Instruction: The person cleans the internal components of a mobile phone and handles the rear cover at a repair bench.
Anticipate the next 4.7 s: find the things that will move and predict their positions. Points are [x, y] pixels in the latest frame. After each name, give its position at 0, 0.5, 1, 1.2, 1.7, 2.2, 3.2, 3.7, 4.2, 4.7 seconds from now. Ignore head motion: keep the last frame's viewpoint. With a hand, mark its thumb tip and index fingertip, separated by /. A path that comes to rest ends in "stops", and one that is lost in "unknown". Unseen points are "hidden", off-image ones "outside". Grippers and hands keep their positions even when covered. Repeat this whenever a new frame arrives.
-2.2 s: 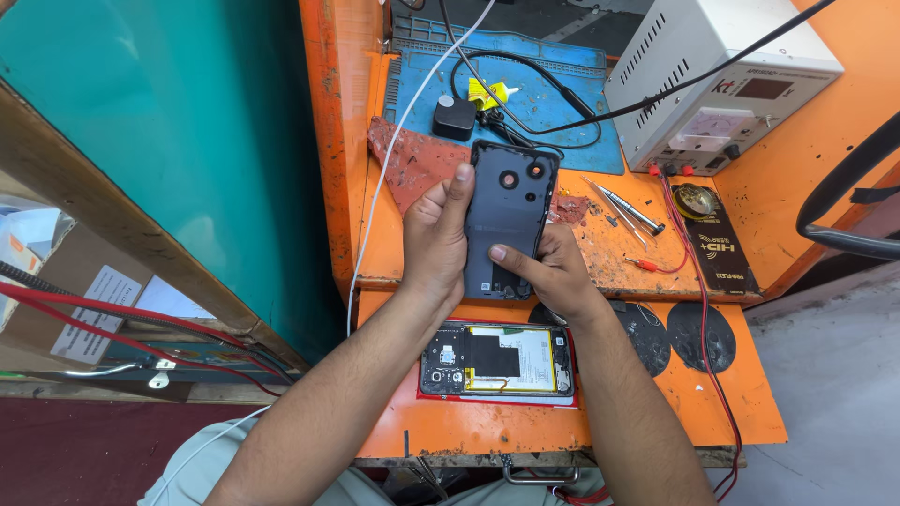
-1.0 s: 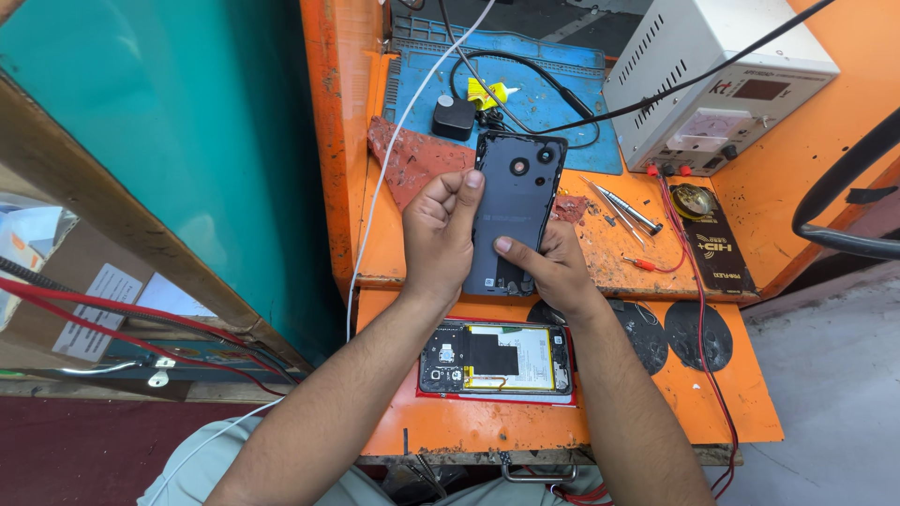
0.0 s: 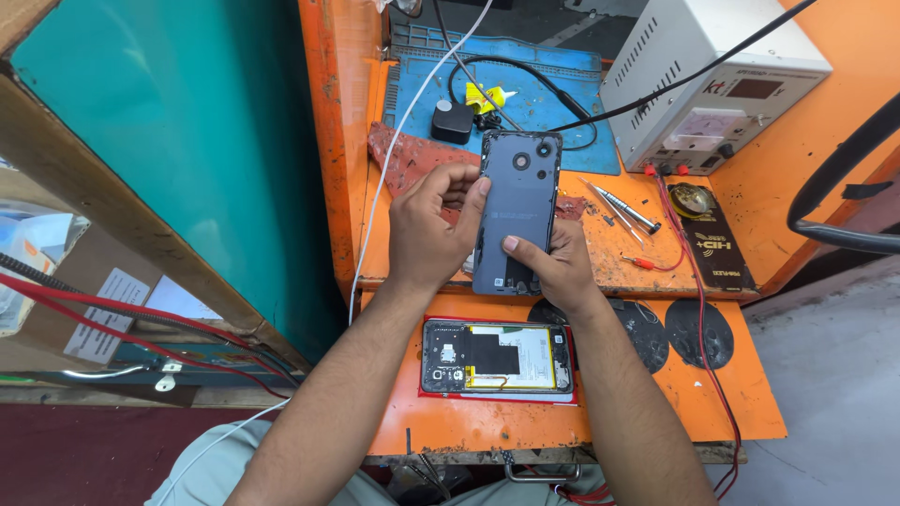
dark grey phone rear cover: [515, 214] [505, 219] [509, 218] [513, 215] [505, 218] [514, 218] [508, 215] [452, 169] stops
left hand: [485, 185]/[481, 178] [473, 179]/[461, 186] [456, 165]/[453, 170] [479, 177]/[470, 172] [468, 176]/[459, 179] [451, 163]/[444, 188] [490, 185]/[487, 187] [490, 191]/[500, 170] [482, 179]/[491, 169] [484, 182]/[492, 175]
right hand: [510, 243]/[500, 239] [497, 249]/[490, 248] [503, 245]/[493, 246] [504, 245]/[495, 245] [495, 248]/[489, 252] [508, 246]/[498, 249] [503, 247]/[496, 244] [529, 212]/[522, 196] [520, 219]/[515, 198] [518, 224]/[513, 201]

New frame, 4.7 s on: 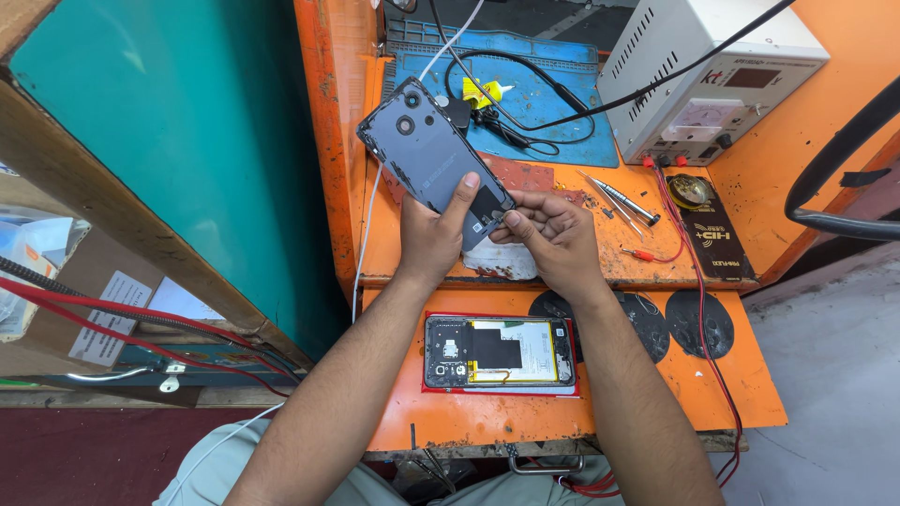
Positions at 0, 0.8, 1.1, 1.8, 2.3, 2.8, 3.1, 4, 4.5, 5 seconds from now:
left hand: [475, 177]/[483, 170] [477, 179]/[480, 179] [479, 182]/[487, 175] [493, 200]/[488, 192] [490, 200]/[485, 193] [492, 202]/[486, 191] [492, 205]/[486, 193] stops
right hand: [511, 218]/[505, 196] [513, 219]/[506, 198] [504, 226]/[506, 196] [508, 215]/[510, 205] [511, 211]/[511, 206] [509, 216]/[513, 211] [512, 215]/[514, 206] [508, 228]/[502, 215] [521, 219]/[525, 212] [559, 202]/[564, 173]

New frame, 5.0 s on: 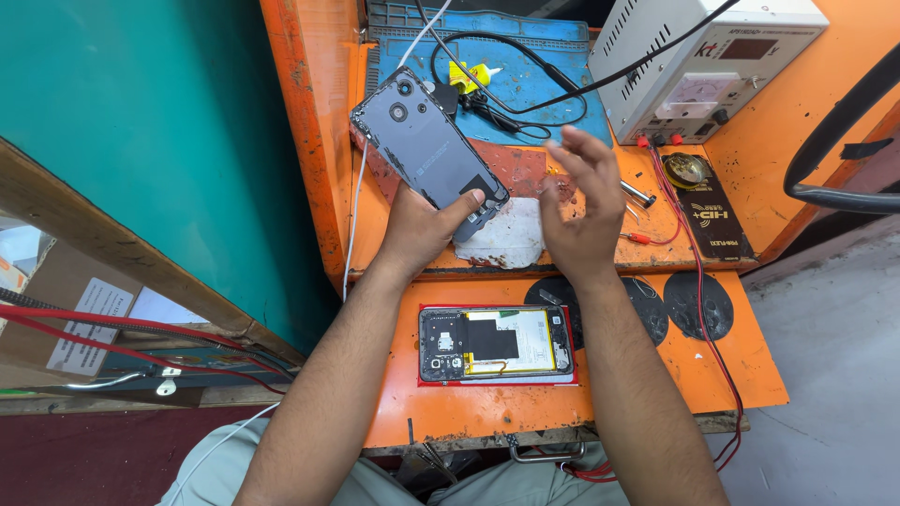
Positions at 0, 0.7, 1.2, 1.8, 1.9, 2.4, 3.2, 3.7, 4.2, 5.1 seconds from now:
right hand: [548, 185]/[552, 154] [505, 199]/[510, 187] [529, 185]/[536, 174] [594, 165]/[604, 147] [569, 167]/[577, 150] [498, 217]/[502, 207] [537, 184]/[530, 184] [532, 184]/[547, 164] [514, 208]/[514, 205] [514, 202]/[512, 194]

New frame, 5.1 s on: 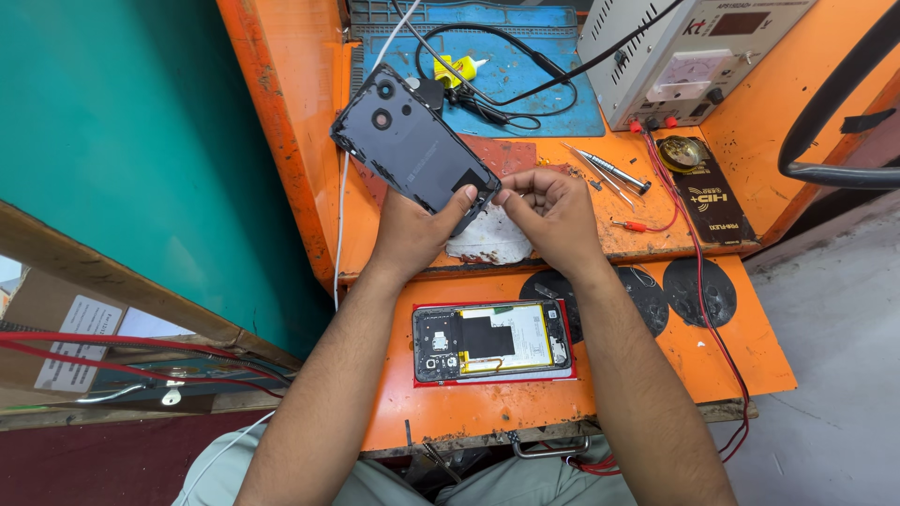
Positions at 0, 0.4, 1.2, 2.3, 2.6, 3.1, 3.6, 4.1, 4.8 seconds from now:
dark grey phone rear cover: [418, 150] [434, 161] [423, 154] [435, 152] [435, 154] [423, 150] stops
right hand: [503, 195]/[501, 187] [501, 191]/[499, 192] [554, 162]/[551, 172] [499, 188]/[511, 188] [534, 168]/[543, 168] [504, 182]/[505, 183] [508, 186]/[499, 187] [508, 190]/[500, 190] [506, 183]/[504, 185]

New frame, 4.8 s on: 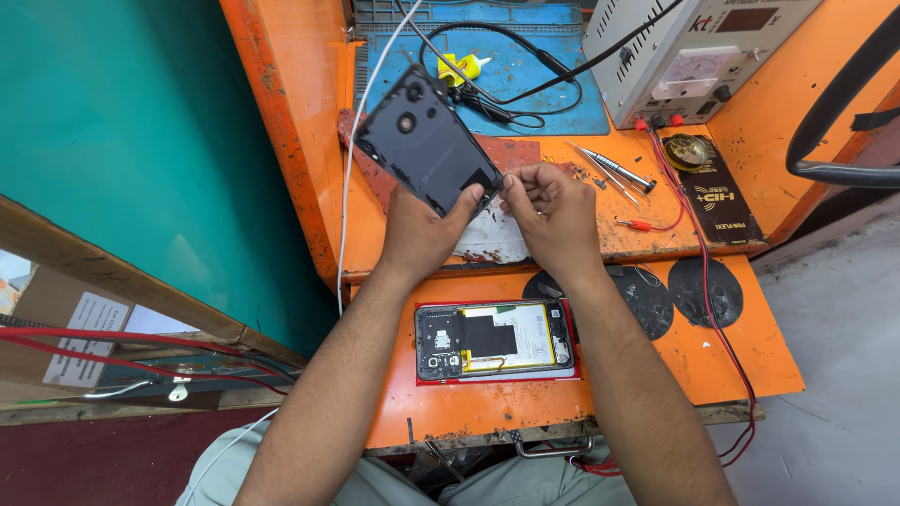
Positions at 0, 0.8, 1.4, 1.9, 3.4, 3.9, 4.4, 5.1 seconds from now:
right hand: [510, 181]/[508, 183] [560, 169]/[555, 185] [504, 193]/[506, 189] [511, 185]/[508, 180] [496, 204]/[501, 177] stops

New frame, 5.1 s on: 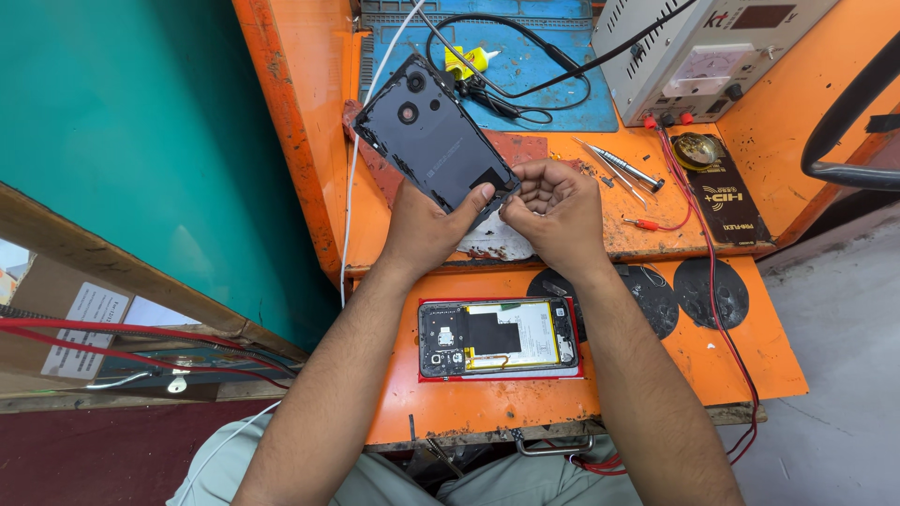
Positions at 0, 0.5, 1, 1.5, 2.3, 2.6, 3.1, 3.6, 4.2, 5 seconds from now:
right hand: [506, 198]/[511, 172] [508, 198]/[510, 173] [486, 215]/[493, 182] [492, 215]/[491, 173] [489, 216]/[493, 181] [488, 213]/[496, 183] [486, 215]/[494, 181] [489, 216]/[492, 179] [488, 217]/[491, 178] [496, 212]/[493, 170]

